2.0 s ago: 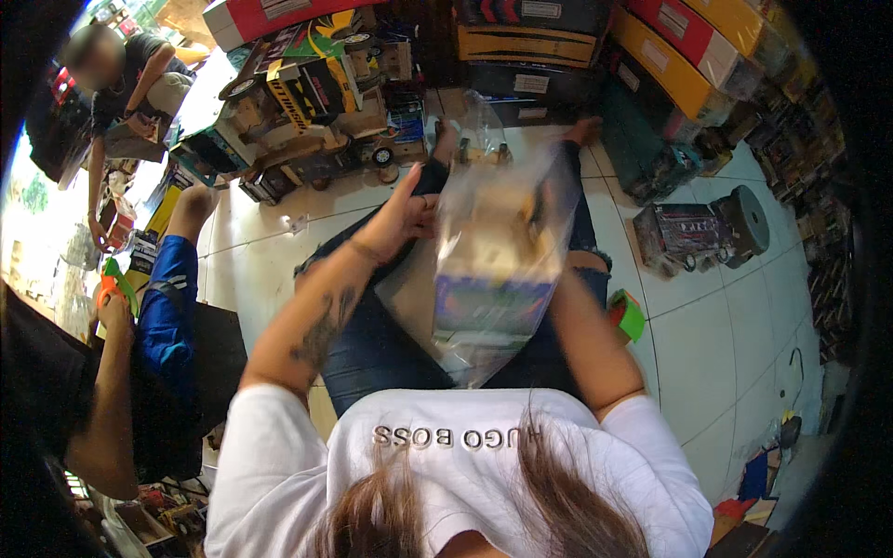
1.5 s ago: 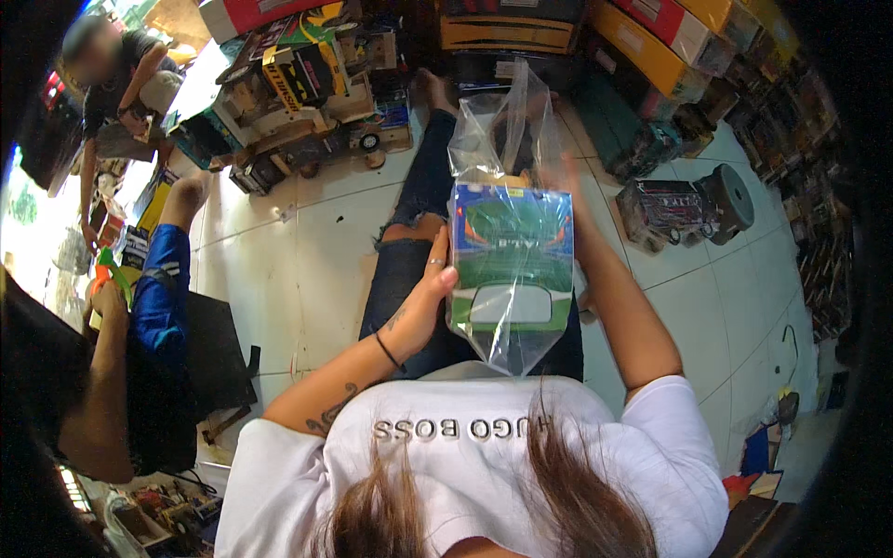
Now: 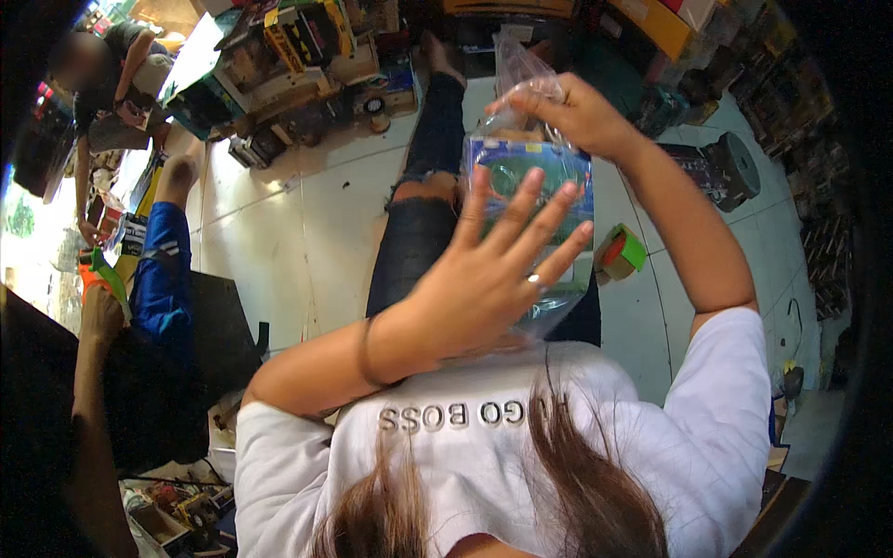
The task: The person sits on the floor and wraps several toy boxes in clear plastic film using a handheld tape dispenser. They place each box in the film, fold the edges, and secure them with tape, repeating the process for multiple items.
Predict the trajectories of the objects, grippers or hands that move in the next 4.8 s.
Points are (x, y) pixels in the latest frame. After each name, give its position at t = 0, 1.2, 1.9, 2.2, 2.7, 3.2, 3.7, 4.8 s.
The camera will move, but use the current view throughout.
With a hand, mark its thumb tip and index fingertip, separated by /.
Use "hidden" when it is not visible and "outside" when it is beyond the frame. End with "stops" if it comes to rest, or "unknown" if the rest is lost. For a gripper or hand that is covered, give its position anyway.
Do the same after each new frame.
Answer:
green toy truck in clear plastic wrap: (530, 223) (531, 212) (528, 234) (520, 210) (523, 215) (486, 124) (503, 188) (515, 178)
green and orange tape dispenser: (619, 252) (648, 249) (458, 175) (613, 161) (618, 238) (623, 235) (629, 231) hidden
left hand: (531, 287)/(576, 216) (529, 249)/(555, 192) (529, 256)/(559, 201) (527, 261)/(559, 206) (513, 288)/(550, 240) (525, 37)/(475, 49) (474, 174)/(448, 143) (533, 245)/(493, 113)
right hand: (508, 103)/(494, 117) (656, 238)/(667, 235) (517, 141)/(498, 135) (690, 184)/(640, 154) (632, 247)/(614, 234) (624, 187)/(614, 166) (560, 103)/(505, 117) (509, 195)/(495, 148)

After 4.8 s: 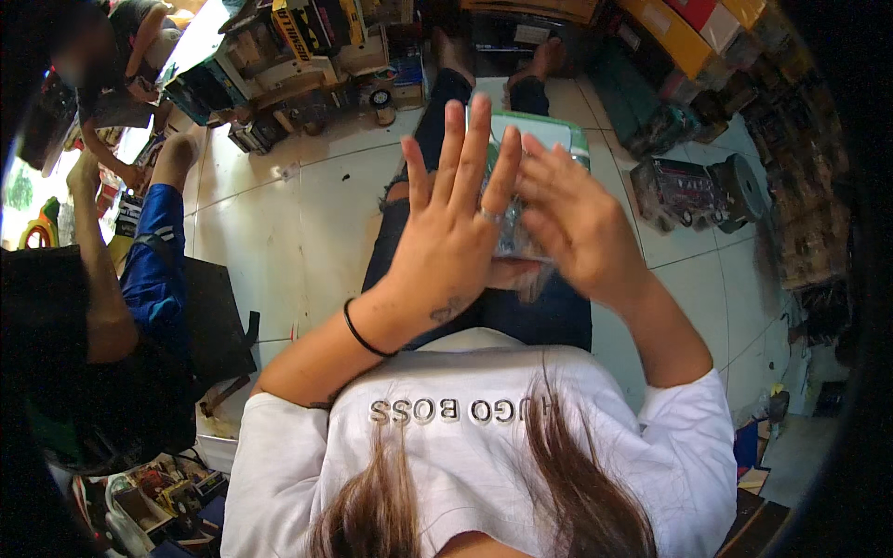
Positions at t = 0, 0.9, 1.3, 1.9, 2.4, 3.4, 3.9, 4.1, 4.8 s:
green toy truck in clear plastic wrap: (525, 195) (527, 198) (526, 235) (520, 204) (519, 201) (497, 221) (440, 112) (429, 222) (472, 244)
green and orange tape dispenser: hidden (667, 233) (454, 169) (672, 195) (620, 208) (603, 249) stops
left hand: (536, 263)/(509, 126) (523, 261)/(544, 206) (518, 267)/(535, 213) (529, 263)/(558, 215) (501, 262)/(524, 218) (444, 155)/(479, 176) (527, 228)/(483, 159) (538, 293)/(533, 231) (458, 179)/(463, 169)
right hand: (517, 213)/(507, 161) (675, 231)/(670, 225) (457, 172)/(435, 144) (723, 234)/(686, 199) (653, 239)/(620, 220) (546, 162)/(495, 171) (498, 73)/(480, 102) (410, 131)/(439, 156) (536, 139)/(542, 130)

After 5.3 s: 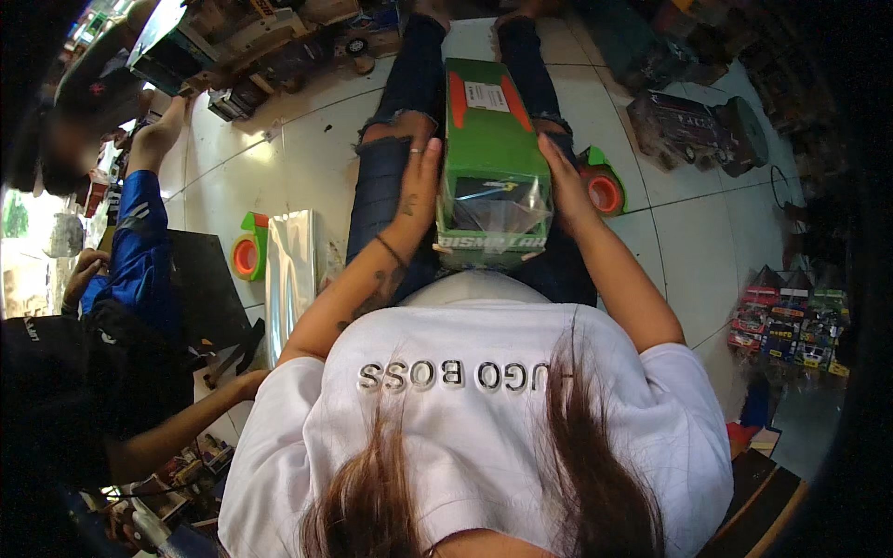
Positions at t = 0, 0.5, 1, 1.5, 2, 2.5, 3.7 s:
left hand: (431, 138)/(426, 124) (453, 193)/(462, 152) (441, 189)/(439, 164) (446, 172)/(445, 160) (444, 167)/(439, 154) (486, 172)/(487, 154) (506, 162)/(496, 142)
right hand: (541, 136)/(527, 134) (567, 153)/(571, 133) (543, 206)/(558, 180) (551, 195)/(558, 194) (542, 194)/(550, 186) (526, 169)/(535, 165) (528, 171)/(538, 155)

